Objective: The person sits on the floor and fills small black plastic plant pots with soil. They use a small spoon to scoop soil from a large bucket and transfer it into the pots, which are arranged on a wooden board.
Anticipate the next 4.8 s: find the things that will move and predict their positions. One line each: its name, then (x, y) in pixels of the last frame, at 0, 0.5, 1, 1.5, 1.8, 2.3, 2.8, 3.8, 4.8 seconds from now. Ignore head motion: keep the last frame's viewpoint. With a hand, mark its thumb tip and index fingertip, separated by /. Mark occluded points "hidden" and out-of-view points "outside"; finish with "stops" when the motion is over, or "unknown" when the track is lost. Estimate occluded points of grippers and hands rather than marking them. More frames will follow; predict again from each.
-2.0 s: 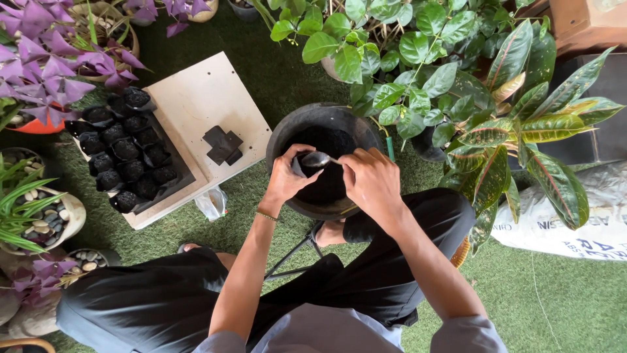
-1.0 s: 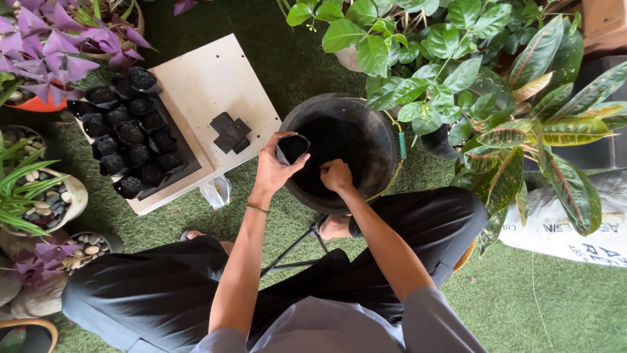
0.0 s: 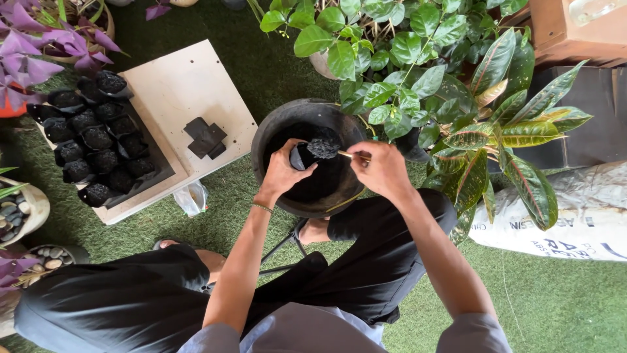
small black plastic plant pot: (303, 157) (301, 154) (299, 159) (296, 162) (300, 166) (301, 167) (301, 165) (300, 166) (290, 160)
small metal spoon: (340, 152) (320, 147) (317, 159) (315, 159) (317, 162) (320, 165) (317, 164) (317, 165) (346, 140)
right hand: (352, 160)/(347, 157) (343, 162)/(334, 158) (335, 161)/(330, 161) (330, 161)/(326, 163) (336, 159)/(333, 162) (338, 165)/(335, 167) (336, 165)/(331, 167) (335, 166)/(332, 168) (365, 151)/(360, 150)

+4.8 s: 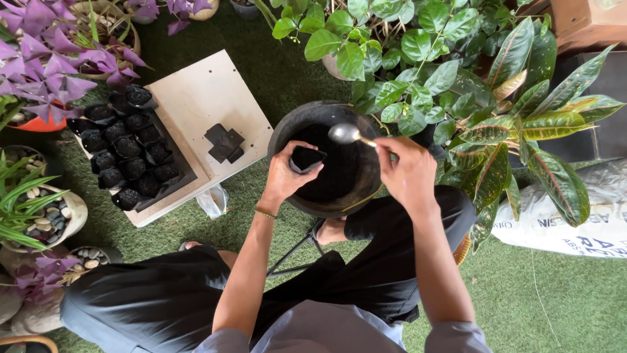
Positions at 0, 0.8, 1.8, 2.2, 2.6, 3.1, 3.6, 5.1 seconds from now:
small black plastic plant pot: (306, 160) (286, 149) (319, 158) (319, 154) (316, 157) (318, 163) (311, 167) (318, 173)
small metal spoon: (360, 138) (320, 171) (350, 149) (334, 148) (346, 148) (336, 165) (329, 171) (336, 175)
left hand: (322, 168)/(313, 148) (300, 162)/(285, 136) (335, 174)/(320, 150) (334, 169)/(319, 147) (331, 169)/(318, 144) (336, 179)/(325, 150) (327, 181)/(314, 158) (336, 187)/(327, 163)
right hand: (379, 148)/(375, 147) (325, 174)/(324, 170) (368, 155)/(360, 154) (354, 163)/(343, 156) (371, 158)/(361, 155) (353, 166)/(350, 168) (345, 174)/(340, 176) (351, 176)/(350, 176)

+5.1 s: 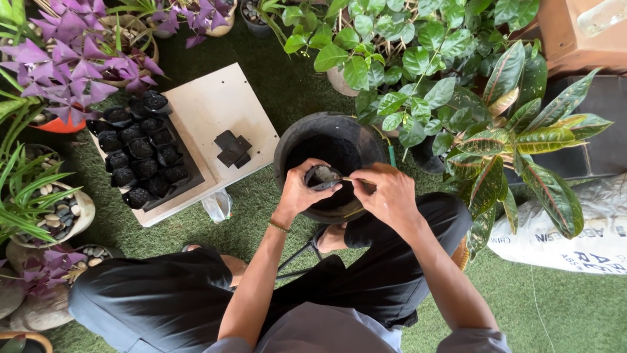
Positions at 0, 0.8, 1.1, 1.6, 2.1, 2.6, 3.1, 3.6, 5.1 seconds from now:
small black plastic plant pot: (321, 177) (328, 177) (328, 175) (331, 177) (329, 178) (328, 173) (331, 172) (332, 174) (306, 163)
left hand: (338, 191)/(330, 168) (340, 190)/(332, 164) (345, 189)/(336, 163) (342, 191)/(342, 166) (339, 191)/(343, 166) (340, 187)/(338, 159) (344, 185)/(339, 152) (343, 187)/(339, 156) (321, 174)/(312, 144)
right hand: (353, 180)/(352, 180) (358, 181)/(358, 181) (357, 182)/(358, 182) (362, 187)/(359, 188) (362, 190)/(359, 188) (359, 182)/(355, 183) (362, 182)/(360, 183) (360, 179)/(359, 181) (321, 192)/(321, 193)

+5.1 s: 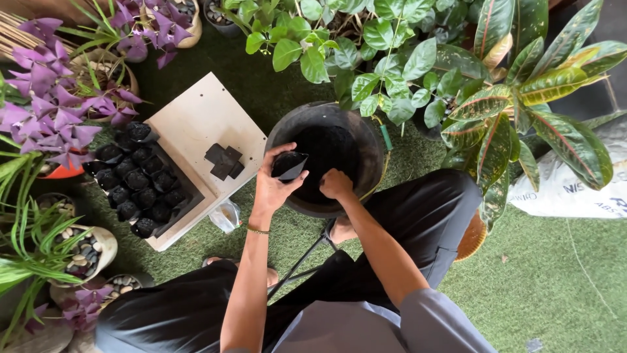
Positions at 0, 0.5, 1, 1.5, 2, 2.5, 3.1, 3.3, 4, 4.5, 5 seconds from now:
small black plastic plant pot: (288, 166) (290, 163) (296, 163) (306, 162) (303, 160) (306, 163) (303, 165) (305, 168) (304, 168) (314, 170) (311, 165)
small metal spoon: hidden (338, 157) (352, 152) (334, 151) (329, 147) (324, 165) (319, 166) (320, 167) (321, 171) (332, 170) (327, 168)
left hand: (307, 173)/(290, 145) (308, 173)/(288, 144) (315, 171)/(294, 144) (326, 170)/(306, 143) (324, 165)/(302, 140) (324, 171)/(308, 143) (319, 174)/(307, 145) (320, 177)/(310, 148) (319, 175)/(307, 147) (326, 183)/(313, 149) (328, 176)/(313, 148)
right hand: (321, 184)/(323, 184) (348, 160)/(344, 159) (366, 155)/(361, 154) (352, 156)/(348, 157) (349, 158)/(340, 155) (343, 167)/(339, 168) (337, 170)/(333, 172) (337, 169)/(335, 172) (341, 173)/(336, 176) (350, 168)/(346, 171) (344, 176)/(338, 174)

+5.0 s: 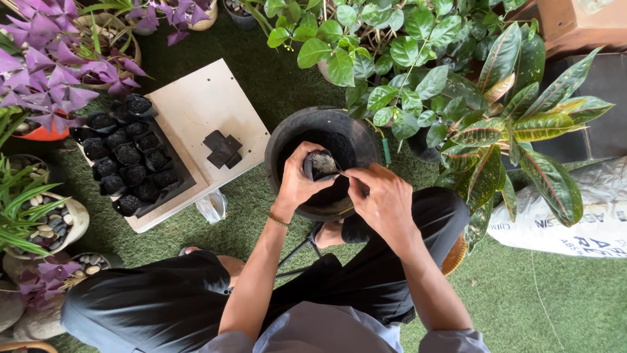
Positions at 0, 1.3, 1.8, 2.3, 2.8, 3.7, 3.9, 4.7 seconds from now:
small black plastic plant pot: (319, 166) (310, 167) (295, 155) (281, 156) (304, 161) (311, 157) (311, 158) (306, 164)
small metal spoon: (337, 171) (343, 165) (326, 166) (314, 177) (350, 158) (327, 164) (324, 166) (322, 169)
left hand: (333, 179)/(324, 149) (329, 180)/(313, 145) (314, 168)/(297, 141) (302, 170)/(288, 140) (316, 175)/(305, 150) (325, 168)/(313, 141) (322, 168)/(313, 141) (317, 178)/(314, 150)
right hand: (352, 180)/(347, 178) (362, 174)/(359, 175) (335, 172)/(331, 172) (320, 178)/(319, 177) (368, 164)/(361, 162) (340, 173)/(334, 170) (339, 177)/(332, 175) (340, 176)/(333, 176)

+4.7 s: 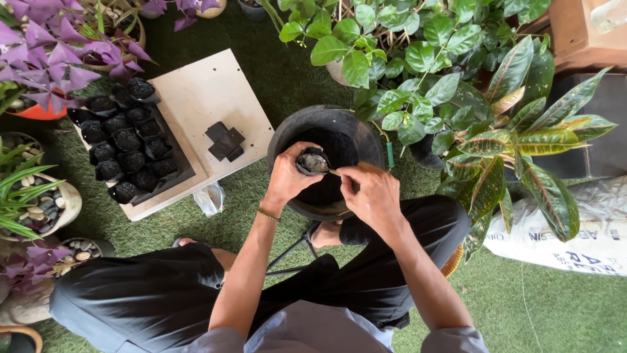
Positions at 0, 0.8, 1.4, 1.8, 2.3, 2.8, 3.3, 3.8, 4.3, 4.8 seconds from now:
small black plastic plant pot: (312, 163) (290, 155) (305, 154) (323, 157) (321, 158) (317, 161) (316, 163) (315, 163) stops
small metal spoon: (328, 170) (346, 161) (357, 156) (342, 154) (340, 161) (334, 165) (333, 172) (336, 169) (329, 169) (334, 183)
left hand: (321, 178)/(320, 149) (304, 170)/(295, 145) (320, 168)/(307, 144) (334, 173)/(325, 146) (335, 171)/(328, 142) (330, 173)/(328, 145) (329, 178)/(328, 147) (326, 175)/(323, 150) (325, 176)/(321, 149) (322, 175)/(313, 144)
right hand: (346, 178)/(338, 177) (317, 195)/(319, 185) (368, 163)/(362, 160) (358, 164)/(352, 161) (356, 171)/(352, 170) (352, 171)/(348, 169) (353, 176)/(347, 177) (352, 177)/(347, 176) (348, 177)/(340, 178) (344, 185)/(345, 188)

